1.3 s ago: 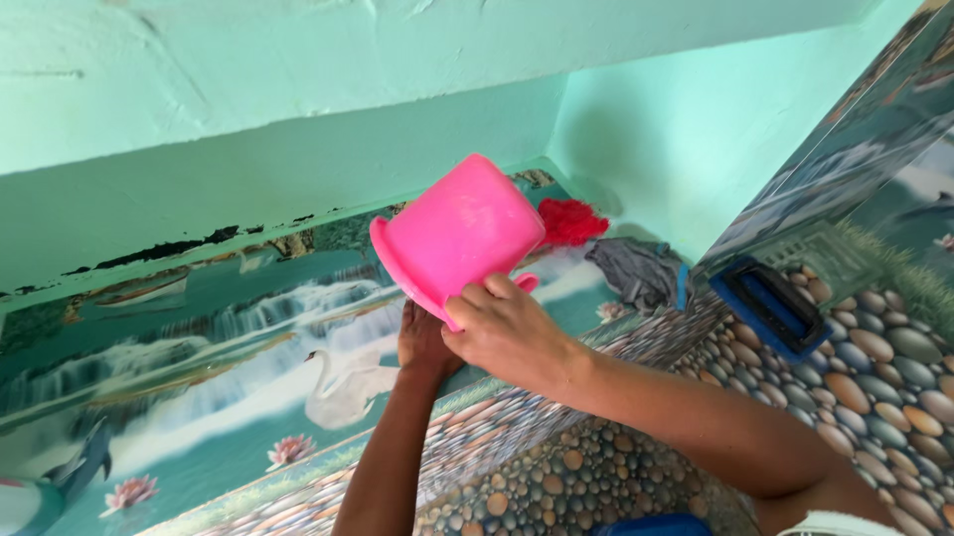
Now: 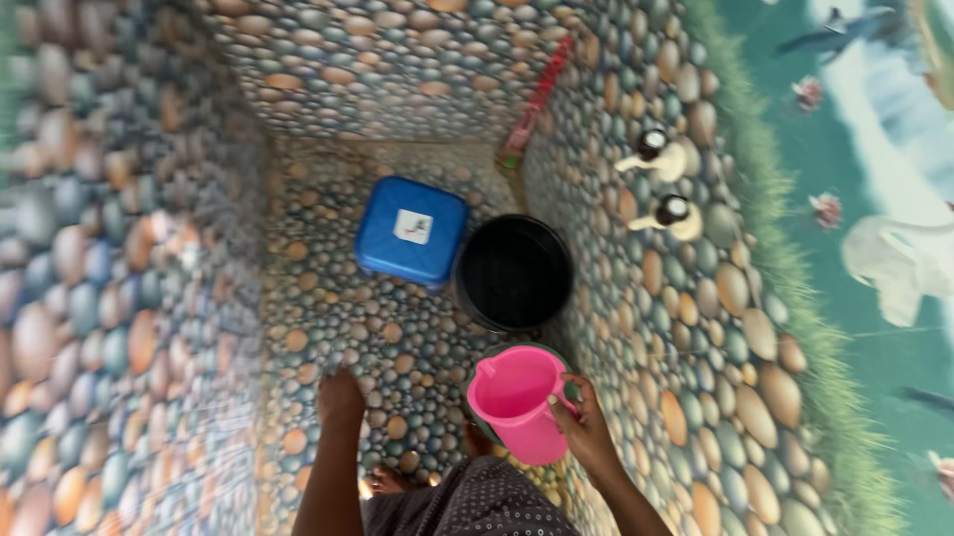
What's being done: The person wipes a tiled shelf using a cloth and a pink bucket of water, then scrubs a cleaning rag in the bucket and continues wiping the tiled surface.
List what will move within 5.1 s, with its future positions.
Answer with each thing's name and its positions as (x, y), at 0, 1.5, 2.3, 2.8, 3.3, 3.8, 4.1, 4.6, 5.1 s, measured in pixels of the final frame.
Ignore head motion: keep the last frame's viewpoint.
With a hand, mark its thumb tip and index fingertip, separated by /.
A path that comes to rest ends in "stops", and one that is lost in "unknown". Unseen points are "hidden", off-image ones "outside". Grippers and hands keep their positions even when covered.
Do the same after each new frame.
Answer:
pink plastic mug: (522, 402) (490, 288) (518, 297) (269, 290) outside outside outside outside outside
left hand: (357, 389)/(341, 376) (484, 347)/(487, 326) (507, 343)/(510, 339) (208, 347)/(166, 317) outside outside outside outside outside
right hand: (550, 401)/(560, 377) (492, 311)/(512, 293) (538, 315)/(535, 296) (325, 256)/(315, 244) outside outside outside outside outside

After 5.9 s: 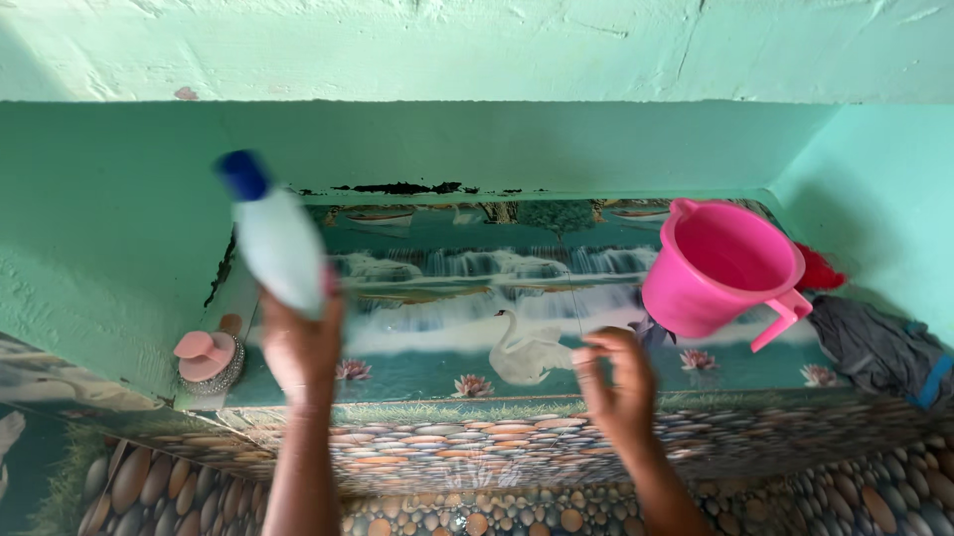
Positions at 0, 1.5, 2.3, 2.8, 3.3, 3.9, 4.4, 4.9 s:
white cleaner bottle with blue cap: (280, 241) (651, 268) stops
scrubber with pink handle: (209, 359) (447, 254) (521, 275) stops
left hand: (341, 290)/(263, 269) (474, 273)/(487, 244) (342, 317)/(301, 295) (355, 315)/(318, 292) (234, 371)/(222, 354) (296, 350)/(291, 342) (334, 311)/(274, 296) (301, 303)/(265, 277)
right hand: (579, 349)/(586, 334) (386, 337)/(385, 308) (346, 303)/(349, 268) (417, 237)/(432, 224) (361, 230)/(360, 225) (299, 236)/(285, 227) (273, 273)/(248, 264) (251, 258)/(245, 220)

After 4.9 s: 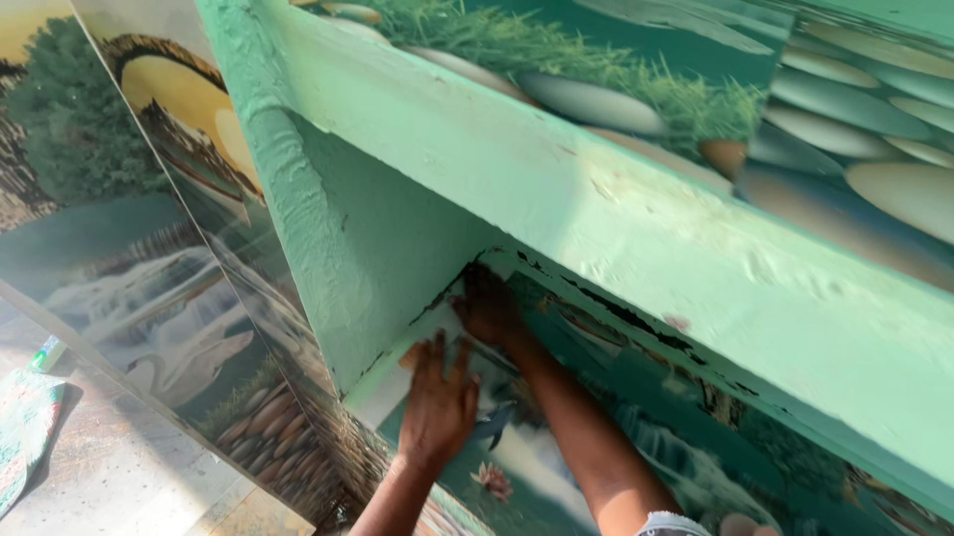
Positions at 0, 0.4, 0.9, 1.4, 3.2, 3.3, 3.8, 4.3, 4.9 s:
left hand: (475, 376)/(461, 335) (421, 321)/(405, 284) (508, 419)/(477, 366) (413, 399)/(392, 373) (441, 353)/(448, 340) (460, 350)/(472, 342) (421, 370)/(432, 388) (576, 434)/(559, 378) (483, 377)/(443, 336)
right hand: (453, 295)/(467, 261) (380, 424)/(384, 364) (538, 345)/(548, 315) (421, 390)/(407, 365) (547, 370)/(539, 349) (601, 352)/(593, 337) (417, 426)/(406, 403) (643, 405)/(641, 387) (643, 345)/(663, 354)

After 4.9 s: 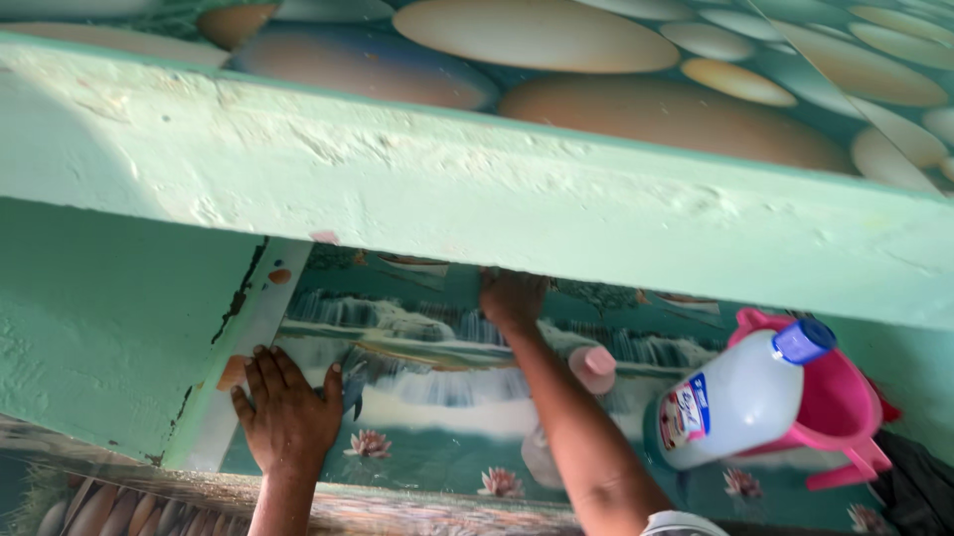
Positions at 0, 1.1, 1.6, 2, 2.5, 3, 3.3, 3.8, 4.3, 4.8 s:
scrubber with pink handle: (592, 368) (592, 368) (592, 368) (592, 368) (592, 368) (530, 380) (308, 323) (275, 344) stops
left hand: (333, 370)/(269, 351) (242, 377)/(229, 356) (248, 328)/(280, 325) (278, 374)/(305, 381) (424, 395)/(426, 383) (523, 411)/(518, 370) (324, 349)/(286, 309) (413, 359)/(421, 354) (464, 431)/(464, 411) (576, 422)/(520, 376)
right hand: (472, 267)/(493, 266) (250, 353)/(231, 311) (351, 342)/(340, 332) (336, 388)/(311, 394) (503, 389)/(505, 359) (524, 396)/(549, 353) (553, 319)/(556, 299) (412, 389)/(407, 397) (643, 477)/(644, 474) (680, 436)/(760, 414)

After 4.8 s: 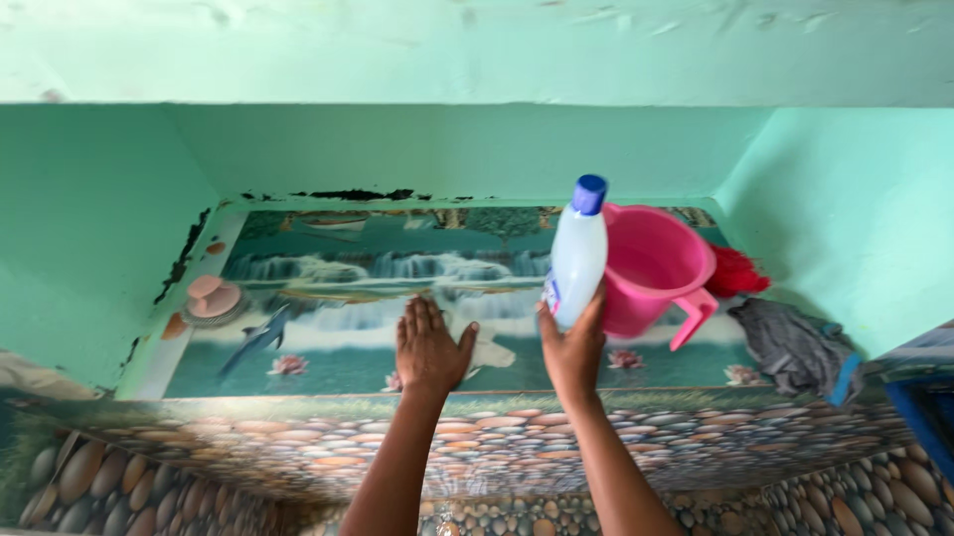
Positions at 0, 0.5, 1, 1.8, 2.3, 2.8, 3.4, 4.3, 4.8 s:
white cleaner bottle with blue cap: (575, 256) (313, 267) (104, 334) (231, 342) (884, 297) (858, 296) outside outside outside
grey rag with blue trim: (796, 350) (796, 350) (796, 350) (796, 350) (796, 350) (796, 350) (796, 350) (802, 357) (752, 397)
left hand: (473, 324)/(425, 296) (196, 399)/(115, 413) (179, 388)/(125, 377) (88, 355)/(183, 308) (376, 304)/(435, 311) (598, 352)/(644, 379) (841, 394)/(825, 342) (806, 380)/(784, 326) (727, 400)/(745, 380)
right hand: (540, 305)/(597, 273) (289, 338)/(335, 279) (125, 422)/(151, 319) (210, 427)/(264, 343) (794, 347)/(894, 337) (829, 351)/(898, 328) outside outside (759, 407)/(782, 371)

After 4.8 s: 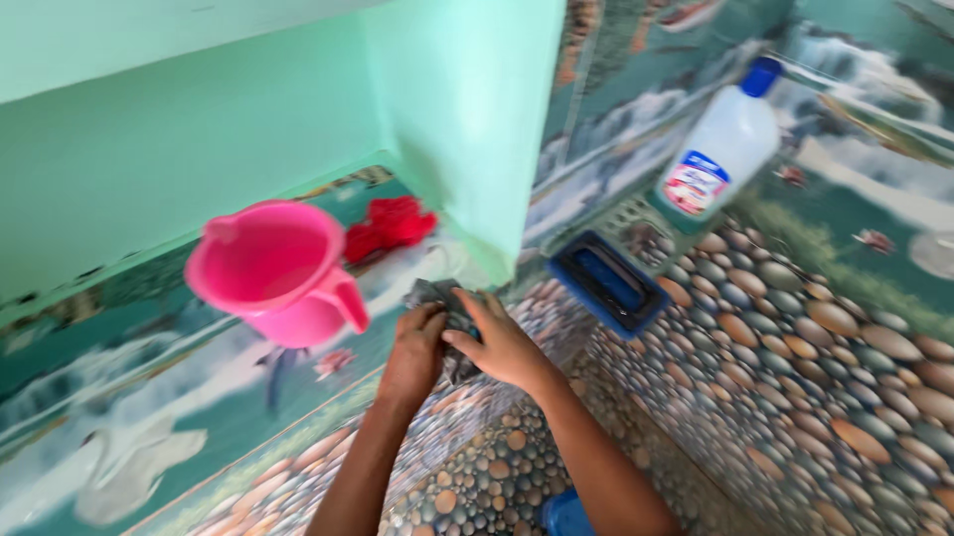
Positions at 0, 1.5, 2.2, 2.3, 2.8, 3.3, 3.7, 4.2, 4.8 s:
grey rag with blue trim: (447, 328) (95, 321) (236, 336) (247, 343) (118, 263) (156, 301) (231, 342) (110, 302) (123, 236)
left hand: (441, 337)/(444, 313) (95, 319)/(42, 259) (235, 366)/(234, 350) (242, 372)/(234, 357) (133, 270)/(105, 230) (148, 266)/(136, 256) (215, 366)/(198, 358) (60, 228)/(55, 231) (41, 273)/(69, 255)
right hand: (445, 337)/(454, 294) (113, 270)/(83, 269) (261, 309)/(265, 312) (271, 312)/(273, 314) (127, 185)/(110, 172) (179, 240)/(130, 211) (270, 327)/(265, 329) (126, 293)/(73, 241) (155, 220)/(166, 195)

